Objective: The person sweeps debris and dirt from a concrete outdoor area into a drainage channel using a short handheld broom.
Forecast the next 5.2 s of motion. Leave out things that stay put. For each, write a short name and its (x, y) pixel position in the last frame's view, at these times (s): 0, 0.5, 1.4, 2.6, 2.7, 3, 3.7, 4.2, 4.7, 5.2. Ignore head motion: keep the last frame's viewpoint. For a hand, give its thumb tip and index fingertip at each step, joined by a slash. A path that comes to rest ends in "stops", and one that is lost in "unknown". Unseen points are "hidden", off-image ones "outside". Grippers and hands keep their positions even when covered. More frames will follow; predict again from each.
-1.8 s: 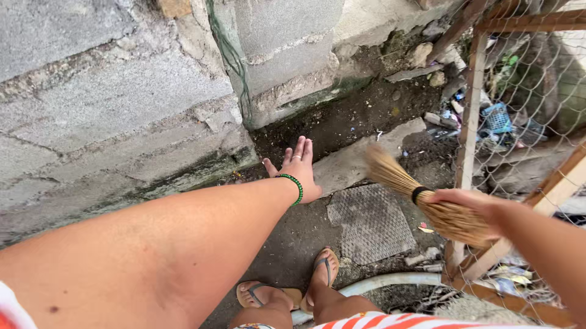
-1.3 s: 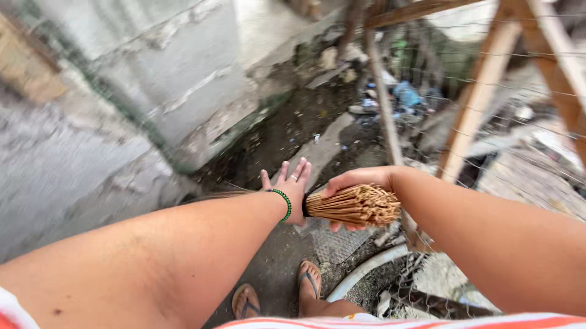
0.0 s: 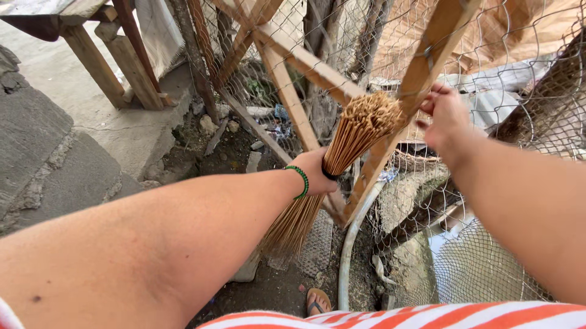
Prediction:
short stick broom with black band: (330, 172) (218, 218) outside (201, 185) (218, 171) (265, 134) (252, 179) (234, 194) (219, 227) outside
wooden gate with wire mesh: (307, 78) (257, 112) (86, 109) (127, 139) stops
left hand: (335, 187)/(332, 157) (233, 223)/(219, 188) outside (205, 201)/(190, 177) (227, 184)/(212, 159) (256, 158)/(241, 146) (228, 203)/(212, 212) (221, 258)/(202, 276) (242, 313)/(227, 325) outside
right hand: (432, 95)/(432, 83) (242, 139)/(235, 146) outside (191, 162)/(196, 189) (210, 140)/(212, 169) (265, 128)/(273, 141) (258, 170)/(266, 176) (229, 205)/(239, 202) (218, 230)/(235, 223) outside

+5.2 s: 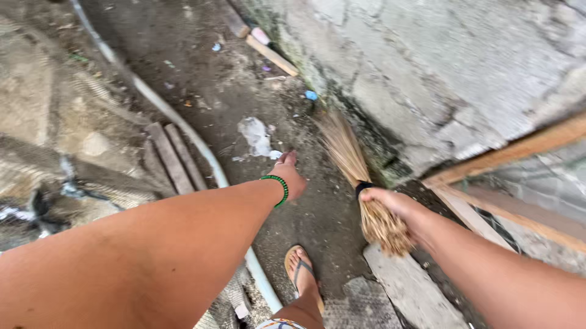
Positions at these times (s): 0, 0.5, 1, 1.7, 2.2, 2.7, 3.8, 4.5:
short stick broom with black band: (364, 189) (334, 121) (318, 76) (300, 101) (364, 288) (356, 218) (231, 38) (240, 8)
small blue plastic lid: (311, 95) (290, 83) outside (238, 27) (238, 27) (238, 27) outside outside
left hand: (290, 193)/(288, 179) (268, 163)/(255, 141) (265, 137)/(245, 119) (253, 247)/(231, 245) (313, 310)/(286, 308) (311, 282)/(288, 283) (229, 147)/(203, 144) (178, 74)/(169, 68)
right hand: (362, 197)/(367, 198) (331, 123)/(337, 128) (307, 70)/(308, 79) (290, 79)/(295, 82) (357, 257)/(370, 273) (355, 205)/(365, 225) (241, 47)/(250, 60) (243, 3)/(246, 22)

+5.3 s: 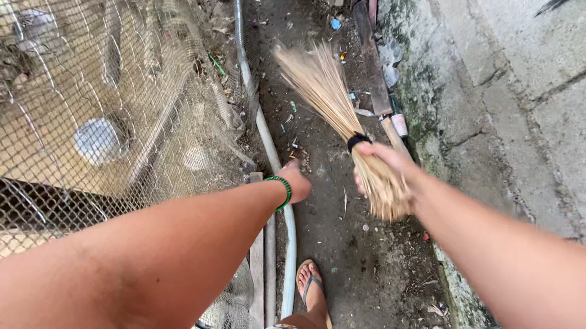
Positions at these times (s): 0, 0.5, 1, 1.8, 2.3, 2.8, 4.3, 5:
short stick broom with black band: (358, 142) (325, 112) (367, 53) outside outside (354, 55) outside outside
crumpled clear plastic wrapper: (390, 64) (390, 64) (390, 64) outside outside outside outside outside
left hand: (301, 180)/(296, 165) (293, 161)/(282, 143) (315, 115)/(301, 105) (328, 51)/(319, 62) (303, 49)/(308, 63) (315, 77)/(308, 79) (301, 1)/outside (269, 20)/(252, 23)
right hand: (357, 148)/(354, 161) (332, 97)/(326, 111) (374, 43)/(372, 61) outside/(395, 4) outside/(365, 5) (339, 42)/(331, 54) outside outside

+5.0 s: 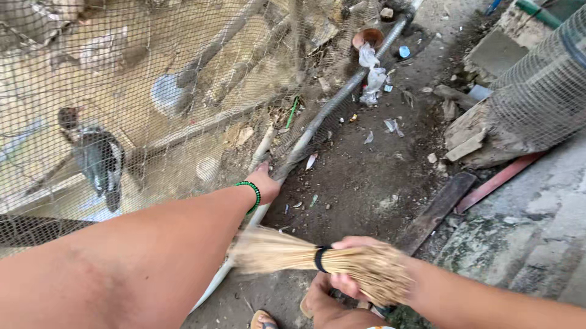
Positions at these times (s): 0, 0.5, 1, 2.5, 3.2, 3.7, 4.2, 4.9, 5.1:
short stick broom with black band: (322, 259) (360, 208) (421, 134) (442, 35) outside outside outside outside outside
crumpled clear plastic wrapper: (373, 75) (373, 75) (373, 75) (373, 75) (373, 75) outside outside stops
left hand: (272, 180)/(266, 161) (277, 190)/(271, 163) (306, 174)/(304, 152) (372, 34)/(371, 10) outside outside outside outside outside
right hand: (340, 246)/(332, 269) (368, 220)/(368, 233) (421, 147)/(422, 156) (467, 26)/(447, 48) outside outside outside outside outside

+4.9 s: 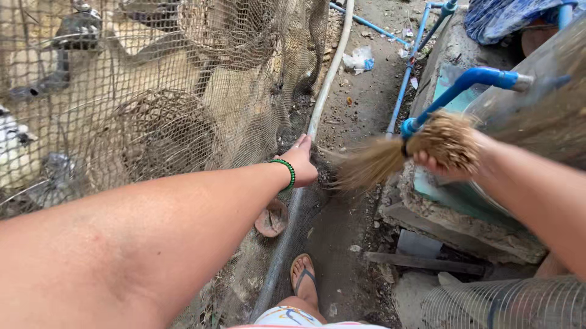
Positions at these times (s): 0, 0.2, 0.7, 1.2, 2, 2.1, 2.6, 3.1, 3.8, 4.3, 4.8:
short stick broom with black band: (407, 146) (395, 117) (343, 96) (392, 75) (404, 25) (402, 32) outside outside outside outside outside
crumpled clear plastic wrapper: (357, 60) (357, 60) (357, 60) (357, 60) (357, 60) (357, 60) (357, 60) outside (468, 2) stops
left hand: (308, 171)/(306, 137) (311, 162)/(311, 126) (304, 150)/(301, 112) (293, 139)/(293, 109) (348, 41)/(346, 22) (354, 29)/(350, 9) (365, 2)/outside outside outside outside outside
right hand: (432, 124)/(415, 150) (409, 113)/(399, 118) (346, 96)/(343, 102) (408, 66)/(397, 75) (409, 29)/(402, 37) (423, 24)/(407, 29) outside outside outside outside outside

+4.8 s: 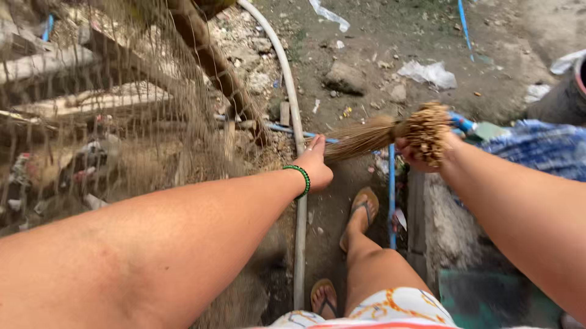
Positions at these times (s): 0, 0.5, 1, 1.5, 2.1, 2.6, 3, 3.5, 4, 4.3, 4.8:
short stick broom with black band: (396, 131) (395, 88) (438, 40) outside outside outside outside (334, 53) (302, 94) (344, 65) (347, 34)
left hand: (321, 167)/(317, 136) (375, 75)/(369, 47) (386, 42)/(388, 18) outside outside outside outside outside/(446, 1) outside/(427, 9) outside/(426, 7) outside
right hand: (415, 115)/(406, 127) (418, 76)/(404, 91) (464, 37)/(447, 44) outside outside outside outside (333, 42)/(315, 55) (294, 77)/(300, 106) (339, 49)/(333, 70) (349, 17)/(335, 42)

